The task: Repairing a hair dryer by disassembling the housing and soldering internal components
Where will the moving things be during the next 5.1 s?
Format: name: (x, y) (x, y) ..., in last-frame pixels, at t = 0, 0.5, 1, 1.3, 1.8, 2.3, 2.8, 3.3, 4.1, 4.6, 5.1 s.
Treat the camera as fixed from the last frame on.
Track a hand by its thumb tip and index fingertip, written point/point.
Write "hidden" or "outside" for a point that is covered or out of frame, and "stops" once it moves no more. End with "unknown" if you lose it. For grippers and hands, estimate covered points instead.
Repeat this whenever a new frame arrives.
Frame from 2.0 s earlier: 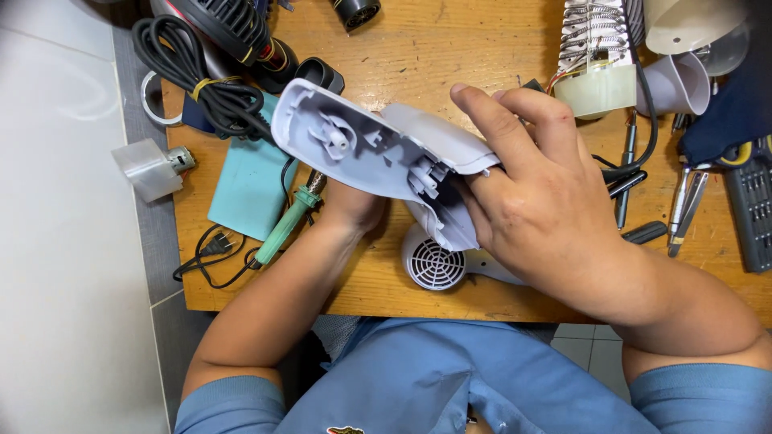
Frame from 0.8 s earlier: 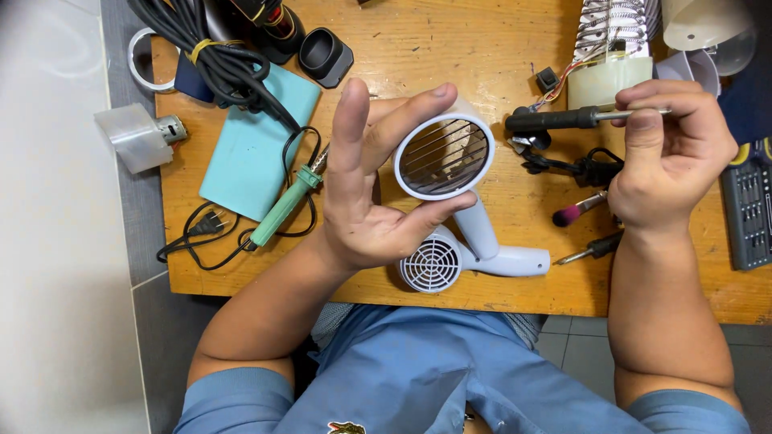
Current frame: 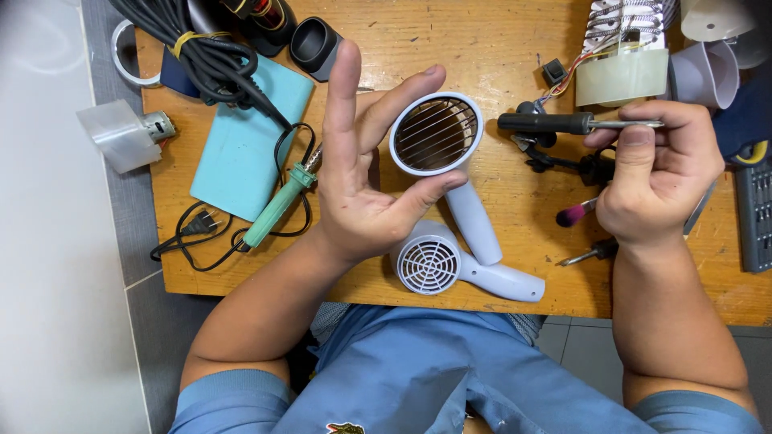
lavender hair dryer housing: (440, 147) (454, 138) (438, 120) (494, 134) (406, 137) (422, 180) (410, 166) (403, 166) (415, 174) (431, 168) (440, 177)
black-handled screwdriver: (573, 123) (589, 115) (604, 116) (698, 114) (607, 221) hidden hidden hidden hidden hidden hidden
left hand: (462, 177)/(346, 53) (467, 259)/(363, 196) (416, 196)/(275, 98) (354, 92)/(321, 30) (363, 96)/(419, 77) (398, 100)/(438, 86) (400, 91)/(437, 82) (403, 91)/(435, 86) (391, 99)/(433, 94) (398, 93)/(430, 74) (381, 89)/(414, 86)
right hand: (638, 118)/(632, 115) (660, 122)/(653, 113) (679, 125)/(673, 122) (770, 157)/(725, 152) (672, 266)/(705, 258) (556, 185)/(559, 202) (544, 172)/(523, 164) (524, 177)/(515, 189) (517, 192)/(508, 200) (539, 173)/(539, 179) (535, 179)/(513, 142)

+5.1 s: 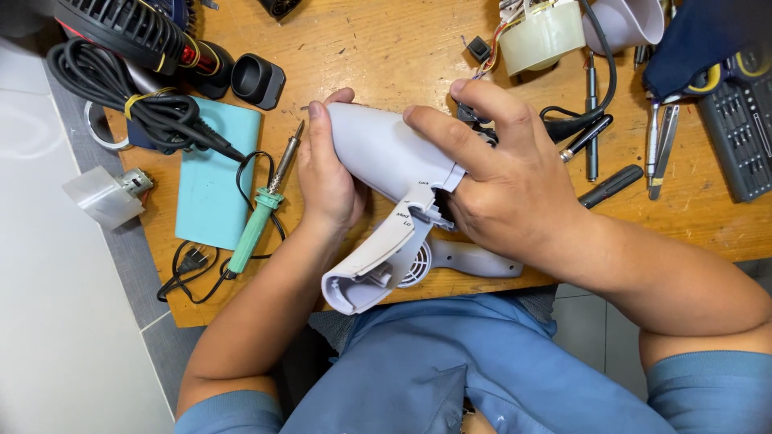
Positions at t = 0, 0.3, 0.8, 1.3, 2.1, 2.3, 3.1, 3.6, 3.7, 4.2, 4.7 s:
lavender hair dryer housing: (392, 175) (386, 174) (465, 135) (342, 192) (357, 150) (356, 155) (345, 129) (341, 114) (340, 118) (330, 141) (342, 137)
black-handled screwdriver: hidden hidden hidden (503, 76) (516, 79) (529, 63) (585, 128) (496, 217) (492, 221) (501, 241) (613, 166)
left hand: (311, 107)/(349, 96) (312, 110)/(351, 100) (341, 133)/(329, 77) (388, 256)/(223, 191) (384, 188)/(262, 62) (373, 205)/(299, 86) (349, 193)/(326, 146) (379, 194)/(385, 182) (401, 212)/(393, 184) (395, 265)/(434, 230) (425, 250)/(426, 266)
right hand: (460, 159)/(430, 130) (444, 156)/(412, 130) (497, 115)/(501, 43) (576, 47)/(554, 69) (599, 53)/(577, 57) (618, 44)/(594, 44) (576, 123)/(554, 76) (519, 250)/(513, 204) (511, 246)/(496, 200) (531, 265)/(512, 225) (606, 169)/(588, 154)

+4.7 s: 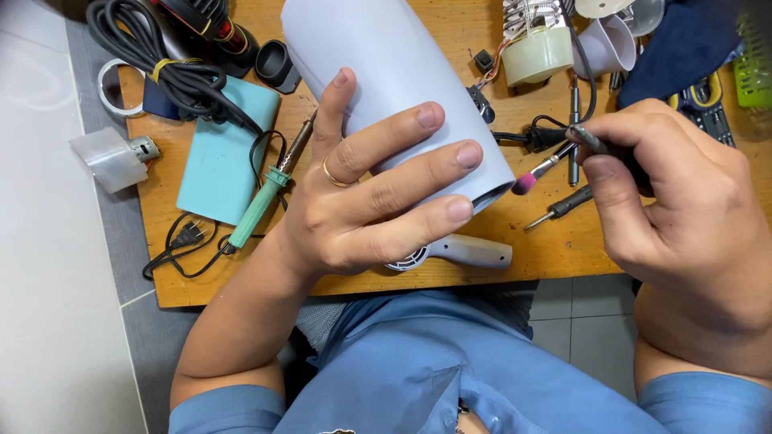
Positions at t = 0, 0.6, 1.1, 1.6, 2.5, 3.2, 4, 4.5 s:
lavender hair dryer housing: (392, 87) (393, 86) (395, 89) (339, 105) (326, 150) (421, 167) (402, 214) (322, 130)
black-handled screwdriver: (603, 147) (575, 125) (545, 130) (518, 148) (485, 206) (492, 194) (511, 184) (582, 169)
lavender rear cover with round grille: (437, 251) (437, 251) (437, 251) (437, 251) (455, 207) (461, 195) (484, 183) (397, 186)
left hand: (450, 199)/(455, 204) (449, 193)/(455, 194) (429, 193)/(468, 174) (457, 163)/(501, 121) (455, 176)/(452, 85) (452, 186)/(428, 80) (408, 230)/(412, 123) (300, 59)/(350, 48)
right hand: (598, 149)/(583, 137) (579, 114)/(567, 104) (547, 122)/(536, 115) (516, 132)/(504, 131) (477, 220)/(491, 199) (478, 210)/(489, 177) (480, 186)/(484, 162) (639, 193)/(638, 153)

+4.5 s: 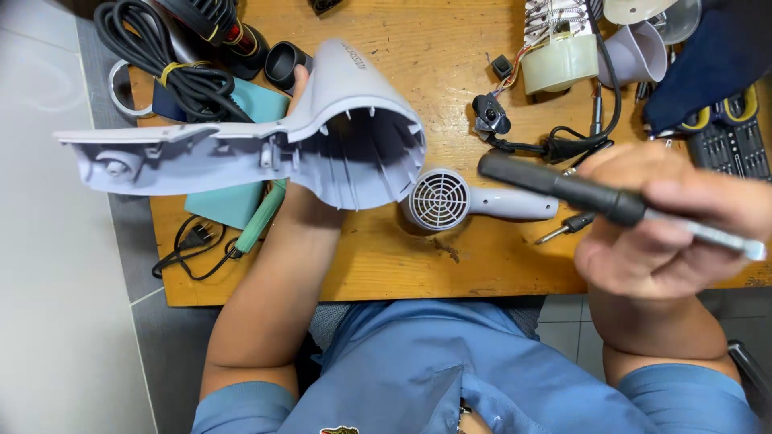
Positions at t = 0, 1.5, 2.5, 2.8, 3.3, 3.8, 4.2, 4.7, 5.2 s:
lavender hair dryer housing: (332, 139) (440, 170) (162, 120) (144, 151) (216, 231) (334, 190) (368, 160) (376, 179) (382, 182)
black-handled screwdriver: (609, 203) hidden (551, 110) stops
green soldering iron: (265, 211) (265, 211) (265, 211) (245, 221) (400, 198) (552, 337) (408, 205) (422, 153) (411, 128)
left hand: (311, 65)/(363, 53) (375, 101)/(397, 123) (180, 136)/(224, 99) (97, 138)/(152, 90) (154, 136)/(201, 103) (255, 112)/(292, 80) (337, 121)/(332, 107) (319, 110)/(365, 102) (329, 110)/(376, 110)
right hand: (672, 232)/(674, 187) (497, 198)/(511, 220) (434, 168)/(419, 148) (261, 205)/(260, 189) (480, 185)/(485, 169) (653, 402)/(582, 344) (473, 268)/(516, 245) (446, 240)/(469, 216) (447, 219)/(459, 191)

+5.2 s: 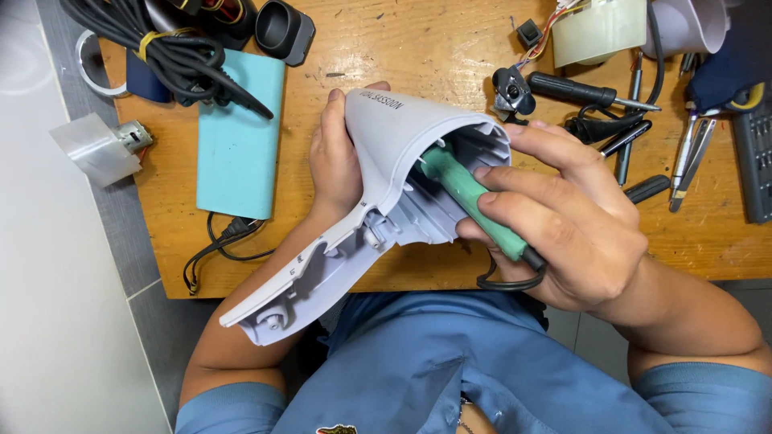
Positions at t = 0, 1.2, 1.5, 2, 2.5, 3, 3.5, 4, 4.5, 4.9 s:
green soldering iron: (461, 187) (463, 188) (460, 187) (469, 188) (472, 195) (463, 193) (443, 205) (433, 205) (427, 200) (427, 194)
right hand: (471, 235)/(487, 202) (468, 227)/(490, 192) (463, 224)/(487, 189) (467, 220)/(489, 187) (467, 227)/(490, 190) (460, 223)/(483, 187) (463, 243)/(476, 207) (442, 238)/(458, 204) (436, 232)/(447, 199) (436, 230)/(453, 193)

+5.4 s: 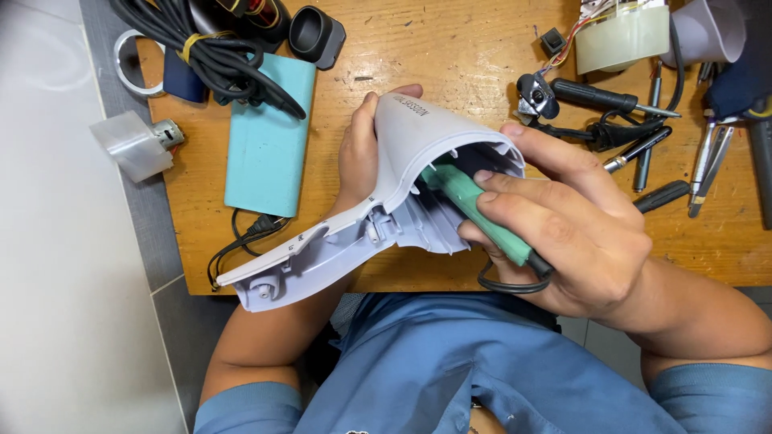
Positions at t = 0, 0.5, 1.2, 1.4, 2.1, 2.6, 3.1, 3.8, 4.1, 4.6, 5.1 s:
lavender hair dryer housing: (407, 171) (406, 172) (415, 165) (416, 161) (399, 164) (447, 195) (460, 188) (462, 184) (461, 183) (466, 200) (472, 201)
green soldering iron: (463, 195) (470, 194) (484, 191) (481, 186) (651, 168) (595, 172) (593, 167) (585, 160) (582, 159) (578, 160) (574, 163)
left hand: (367, 95)/(420, 93) (367, 96)/(416, 90) (397, 120)/(419, 102) (403, 116)/(421, 95) (388, 242)/(225, 104) (519, 250)/(354, 139) (526, 254)/(387, 98) (495, 261)/(394, 71) (489, 263)/(398, 72) (447, 266)/(408, 81) (469, 264)/(430, 138)
right hand: (469, 232)/(484, 196) (470, 233)/(488, 200) (483, 226)/(498, 187) (480, 223)/(494, 189) (713, 203)/(733, 183) (649, 197)/(664, 173) (644, 190)/(658, 164) (641, 184)/(651, 157) (639, 183)/(651, 156) (634, 180)/(647, 158) (629, 180)/(642, 159)

